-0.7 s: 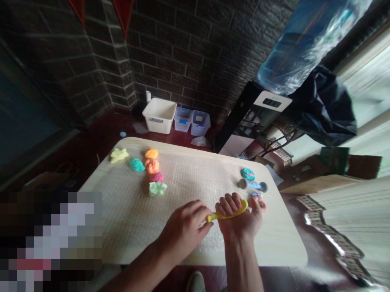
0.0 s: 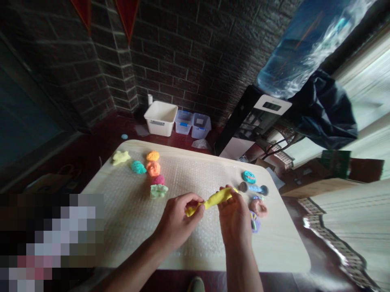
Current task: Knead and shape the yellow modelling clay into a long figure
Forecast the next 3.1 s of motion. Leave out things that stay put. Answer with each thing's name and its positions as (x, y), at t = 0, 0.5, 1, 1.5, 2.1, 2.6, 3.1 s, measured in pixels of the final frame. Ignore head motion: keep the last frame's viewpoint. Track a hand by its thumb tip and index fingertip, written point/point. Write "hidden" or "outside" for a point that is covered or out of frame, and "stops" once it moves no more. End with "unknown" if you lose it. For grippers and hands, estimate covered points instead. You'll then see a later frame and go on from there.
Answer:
yellow modelling clay: (213, 200) (207, 194) (204, 197) (168, 185) (156, 202) (161, 194) (159, 202)
left hand: (205, 205)/(205, 206) (202, 195)/(199, 206) (192, 194)/(197, 197) (163, 173)/(164, 176) (151, 172)/(147, 186) (150, 170)/(152, 181) (155, 175)/(150, 187)
right hand: (233, 188)/(231, 188) (213, 194)/(213, 186) (200, 194)/(197, 194) (167, 206)/(173, 199) (163, 214)/(167, 203) (169, 212)/(173, 203) (169, 211)/(169, 207)

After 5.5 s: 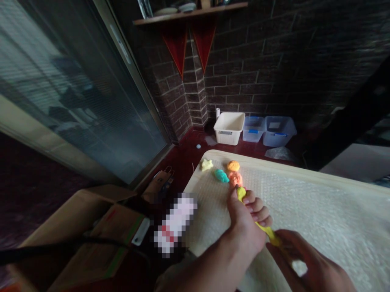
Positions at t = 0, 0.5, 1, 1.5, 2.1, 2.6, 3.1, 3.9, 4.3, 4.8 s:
yellow modelling clay: (261, 227) (260, 220) (264, 226) (259, 220) (260, 218) (298, 233) (318, 252) (342, 278) (340, 274) (339, 281)
left hand: (243, 185)/(245, 202) (243, 183)/(245, 199) (239, 182)/(241, 202) (238, 182)/(241, 198) (236, 181)/(242, 194) (287, 203)/(293, 207) (337, 233)/(337, 231) (362, 255)/(353, 245) (358, 257)/(353, 257) (380, 275)/(361, 266)

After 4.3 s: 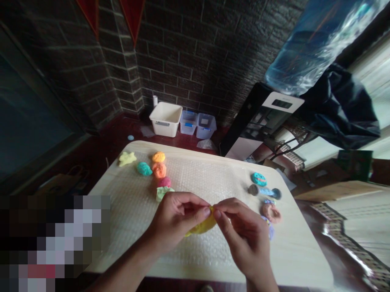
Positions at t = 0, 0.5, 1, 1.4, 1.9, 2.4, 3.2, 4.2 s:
yellow modelling clay: (202, 226) (201, 231) (203, 228) (205, 226) (205, 226) (205, 223) (206, 222) (186, 190)
left hand: (212, 210)/(212, 211) (218, 217)/(214, 215) (213, 209)/(212, 204) (211, 204)/(210, 203) (210, 207)/(214, 202) (211, 204)/(212, 202) (212, 206)/(211, 196) (182, 177)/(176, 179)
right hand: (215, 213)/(212, 213) (214, 214)/(214, 216) (212, 210)/(210, 207) (213, 209)/(212, 203) (212, 208)/(211, 204) (213, 208)/(215, 204) (215, 204)/(214, 199) (192, 215)/(191, 214)

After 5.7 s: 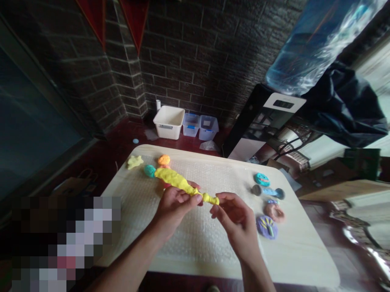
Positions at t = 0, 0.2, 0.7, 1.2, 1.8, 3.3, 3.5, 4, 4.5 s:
yellow modelling clay: (183, 184) (183, 185) (177, 188) (178, 190) (174, 199) (166, 207) (166, 208) (161, 205) (168, 202)
left hand: (202, 196)/(197, 189) (207, 203)/(200, 191) (206, 205)/(201, 200) (210, 209)/(202, 203) (205, 221)/(199, 213) (206, 215)/(202, 206) (209, 214)/(205, 205) (207, 213)/(202, 209) (209, 207)/(205, 200)
right hand: (213, 206)/(216, 199) (214, 208)/(215, 200) (206, 212)/(206, 204) (208, 213)/(207, 209) (206, 229)/(205, 222) (210, 220)/(210, 212) (212, 221)/(213, 214) (206, 217)/(205, 213) (209, 206)/(209, 198)

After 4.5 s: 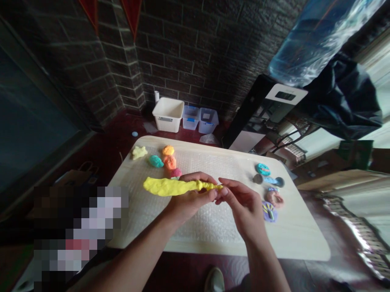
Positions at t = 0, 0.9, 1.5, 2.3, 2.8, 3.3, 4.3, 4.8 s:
yellow modelling clay: (180, 187) (192, 170) (187, 170) (187, 171) (190, 173) (190, 173) (192, 169) (189, 171)
left hand: (220, 190)/(215, 185) (216, 181)/(206, 176) (217, 184)/(210, 179) (216, 184)/(209, 182) (218, 187)/(212, 183) (221, 194)/(215, 184) (217, 181)/(214, 179) (220, 182)/(214, 178)

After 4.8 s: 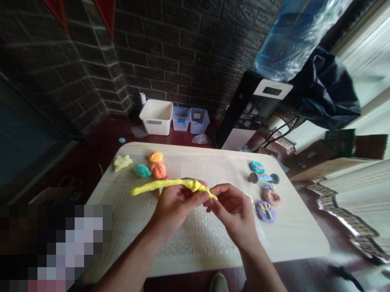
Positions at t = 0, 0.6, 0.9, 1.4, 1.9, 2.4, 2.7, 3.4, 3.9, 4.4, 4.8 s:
yellow modelling clay: (175, 182) (174, 183) (175, 185) (175, 187) (178, 189) (187, 194) (187, 196) (189, 193) (188, 181) (193, 183) (201, 182)
left hand: (211, 193)/(205, 187) (205, 191)/(194, 184) (206, 194)/(198, 188) (205, 193)/(198, 189) (206, 195)/(200, 188) (206, 199)/(202, 193) (208, 200)/(203, 195) (207, 200)/(202, 183) (201, 190)/(194, 179) (207, 197)/(203, 184) (212, 198)/(208, 193)
right hand: (205, 202)/(209, 196) (208, 198)/(209, 194) (208, 199)/(208, 196) (206, 203)/(209, 197) (205, 205)/(209, 190) (210, 202)/(213, 197) (209, 205)/(212, 202) (209, 201)/(215, 197) (209, 196)/(207, 195) (212, 192)/(208, 193) (208, 197)/(207, 195)

